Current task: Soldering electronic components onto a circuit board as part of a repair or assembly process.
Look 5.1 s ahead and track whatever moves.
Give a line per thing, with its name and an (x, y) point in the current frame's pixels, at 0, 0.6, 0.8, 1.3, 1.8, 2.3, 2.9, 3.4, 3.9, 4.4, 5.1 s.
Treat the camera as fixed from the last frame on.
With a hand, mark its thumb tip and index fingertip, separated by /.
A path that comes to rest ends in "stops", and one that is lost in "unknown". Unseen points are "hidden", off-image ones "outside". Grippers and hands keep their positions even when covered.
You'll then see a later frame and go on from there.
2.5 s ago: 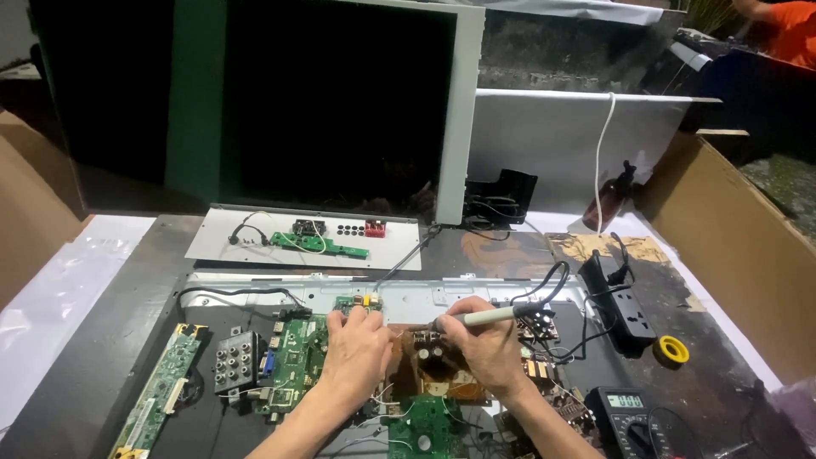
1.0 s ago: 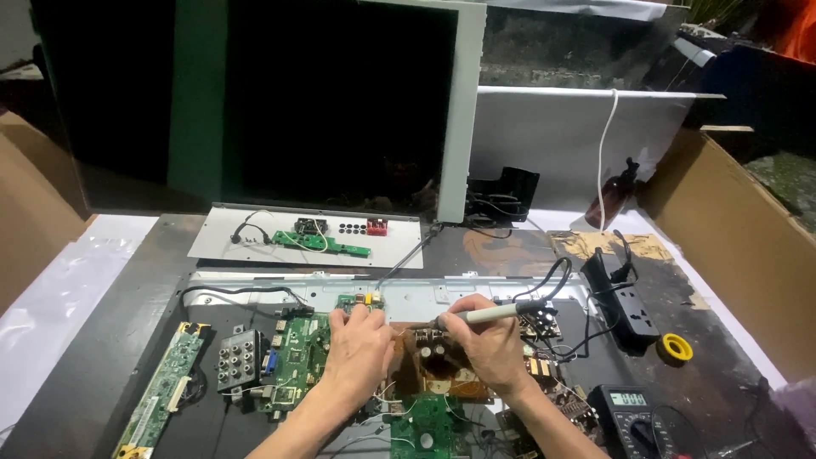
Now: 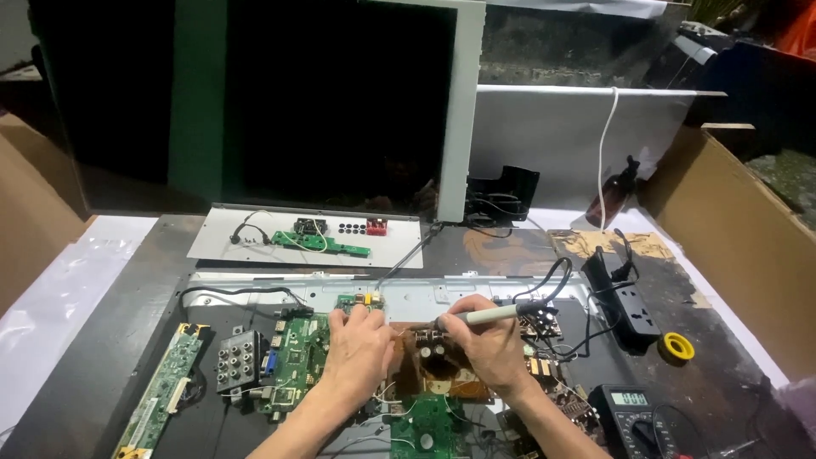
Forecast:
white and gray soldering iron: (479, 316) (486, 317) (491, 316) (487, 317) (484, 319) (482, 326) (476, 331) (471, 337) (453, 358) (459, 351) (459, 350)
right hand: (443, 320)/(445, 324) (451, 317)/(449, 322) (457, 319)/(456, 317) (459, 316)/(454, 316) (455, 321)/(452, 322) (448, 330)/(450, 325) (446, 337)/(443, 336) (439, 340)/(439, 339) (425, 353)/(427, 353) (429, 347)/(429, 350) (429, 347)/(430, 348)

